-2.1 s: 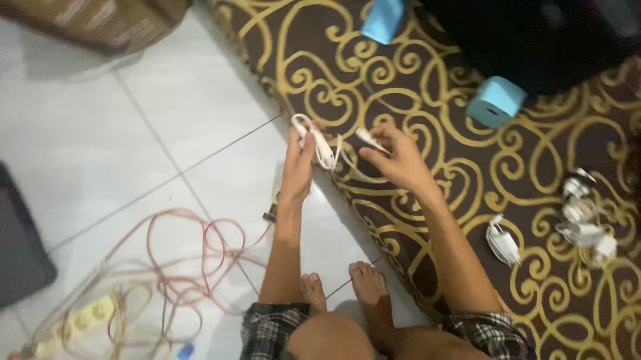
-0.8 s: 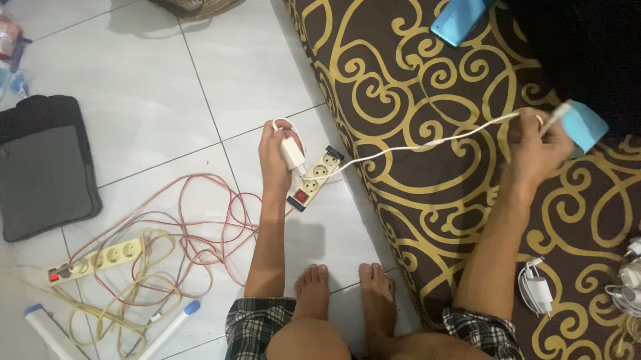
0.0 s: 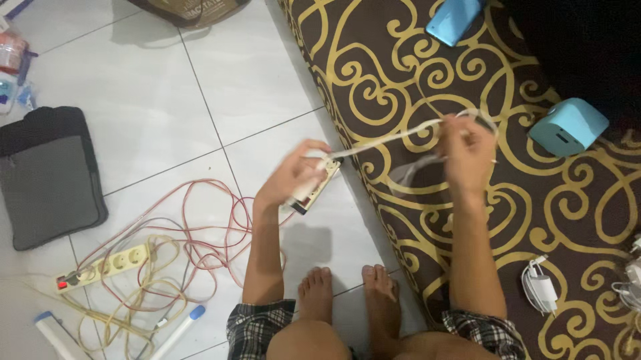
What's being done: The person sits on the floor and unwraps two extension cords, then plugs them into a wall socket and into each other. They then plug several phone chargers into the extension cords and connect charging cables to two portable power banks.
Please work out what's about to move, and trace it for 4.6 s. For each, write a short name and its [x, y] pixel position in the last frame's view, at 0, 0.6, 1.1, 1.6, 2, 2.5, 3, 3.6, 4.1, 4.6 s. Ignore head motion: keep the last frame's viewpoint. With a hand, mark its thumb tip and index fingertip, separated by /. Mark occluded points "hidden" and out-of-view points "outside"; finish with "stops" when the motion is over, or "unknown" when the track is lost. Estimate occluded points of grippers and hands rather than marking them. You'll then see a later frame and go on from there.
white charger with long white cable: [311, 178] [398, 128] [586, 107] [484, 110] [461, 88] [476, 74] [458, 61] stops
cream three-socket power strip: [317, 184] [317, 184] [325, 118] [396, 111] [406, 101] [427, 106] [417, 99] [393, 88] stops
left hand: [314, 165]/[321, 147] [349, 179]/[322, 133] [328, 148]/[314, 115] [390, 135]/[394, 91] [401, 122]/[403, 88] [420, 124]/[422, 90] [414, 116]/[413, 81] [430, 136]/[430, 131] [424, 126]/[435, 116] [479, 176]/[481, 167]
right hand: [439, 126]/[429, 134] [397, 141]/[404, 126] [570, 123]/[577, 117] [478, 120]/[495, 109] [458, 90]/[470, 80] [472, 76]/[484, 69] [460, 101]/[492, 72] [542, 147]/[541, 145] outside outside

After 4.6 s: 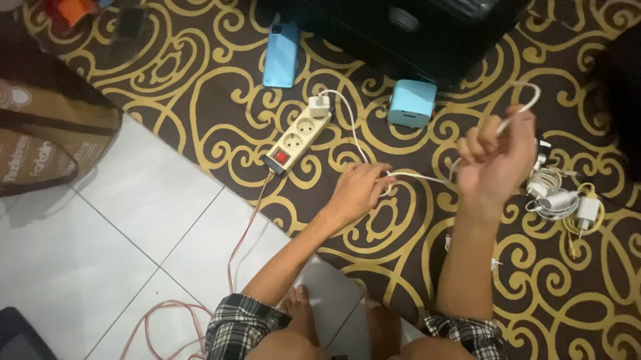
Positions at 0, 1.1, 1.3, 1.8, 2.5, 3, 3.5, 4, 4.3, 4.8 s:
light blue cube-shaped device: [412, 103] [412, 103] [408, 95] [402, 89] [399, 83] [401, 84] [401, 85] [403, 90] [399, 90] [425, 72]
left hand: [389, 178]/[387, 169] [398, 129]/[393, 77] [402, 119]/[392, 68] [405, 111]/[376, 81] [405, 110]/[375, 81] [405, 108]/[374, 81] [405, 114]/[377, 83] [401, 118]/[378, 85] [397, 117]/[375, 83] [409, 103]/[395, 55]
right hand: [525, 119]/[509, 119] [470, 101]/[457, 100] [453, 101]/[444, 99] [425, 97]/[417, 108] [422, 96]/[413, 105] [424, 95]/[416, 104] [422, 96]/[415, 108] [420, 101]/[414, 110] [414, 100]/[407, 111] [566, 168]/[582, 145]

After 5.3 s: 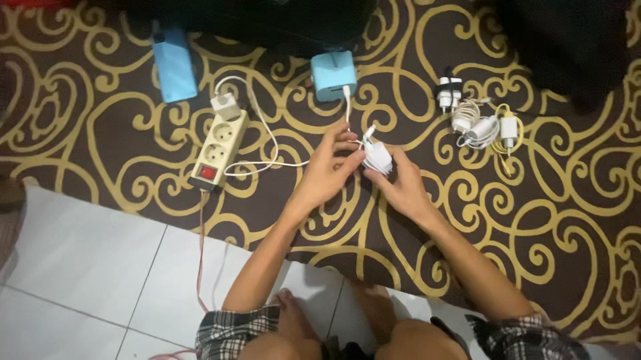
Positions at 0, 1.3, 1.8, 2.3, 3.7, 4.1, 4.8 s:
white charger with coiled white cable: [377, 156] [399, 113] stops
white charger with black cable: [449, 92] [417, 102] [402, 126] [326, 183] [314, 198] stops
left hand: [362, 154]/[349, 124] [337, 169]/[339, 148] [337, 173]/[332, 147] [313, 166]/[320, 153] [314, 183]/[314, 165] [308, 177]/[315, 174] [305, 176]/[310, 162]
right hand: [366, 172]/[375, 150] [417, 118]/[430, 94] [392, 143]/[418, 117] [343, 179]/[343, 161] [334, 205]/[330, 194] [334, 203]/[330, 194] [337, 195]/[336, 187]

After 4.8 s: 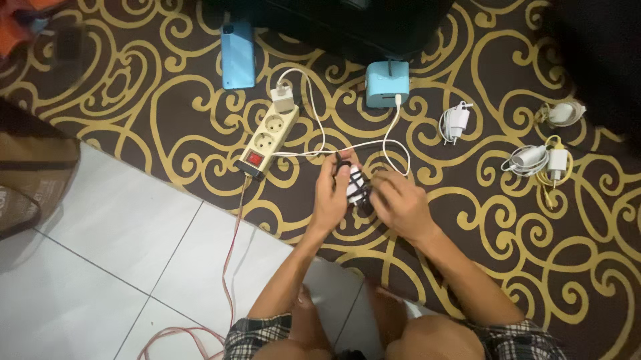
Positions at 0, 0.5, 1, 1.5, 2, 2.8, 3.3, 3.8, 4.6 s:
white charger with black cable: [356, 186] [339, 193] [355, 177] [373, 181] [359, 177] [345, 168] [355, 175] [323, 175] [344, 182]
left hand: [346, 166]/[352, 153] [343, 165]/[348, 161] [347, 187]/[345, 165] [391, 189]/[383, 172] [372, 185]/[354, 163] [346, 178]/[348, 158] [370, 183]/[360, 162] [330, 178]/[326, 147] [352, 195]/[348, 166]
right hand: [373, 191]/[374, 183] [378, 180]/[383, 184] [443, 148]/[442, 149] [499, 177]/[503, 173] [417, 176]/[446, 126] [358, 209]/[372, 155] [371, 188]/[363, 181] [430, 149]/[438, 151] [389, 178]/[382, 174]

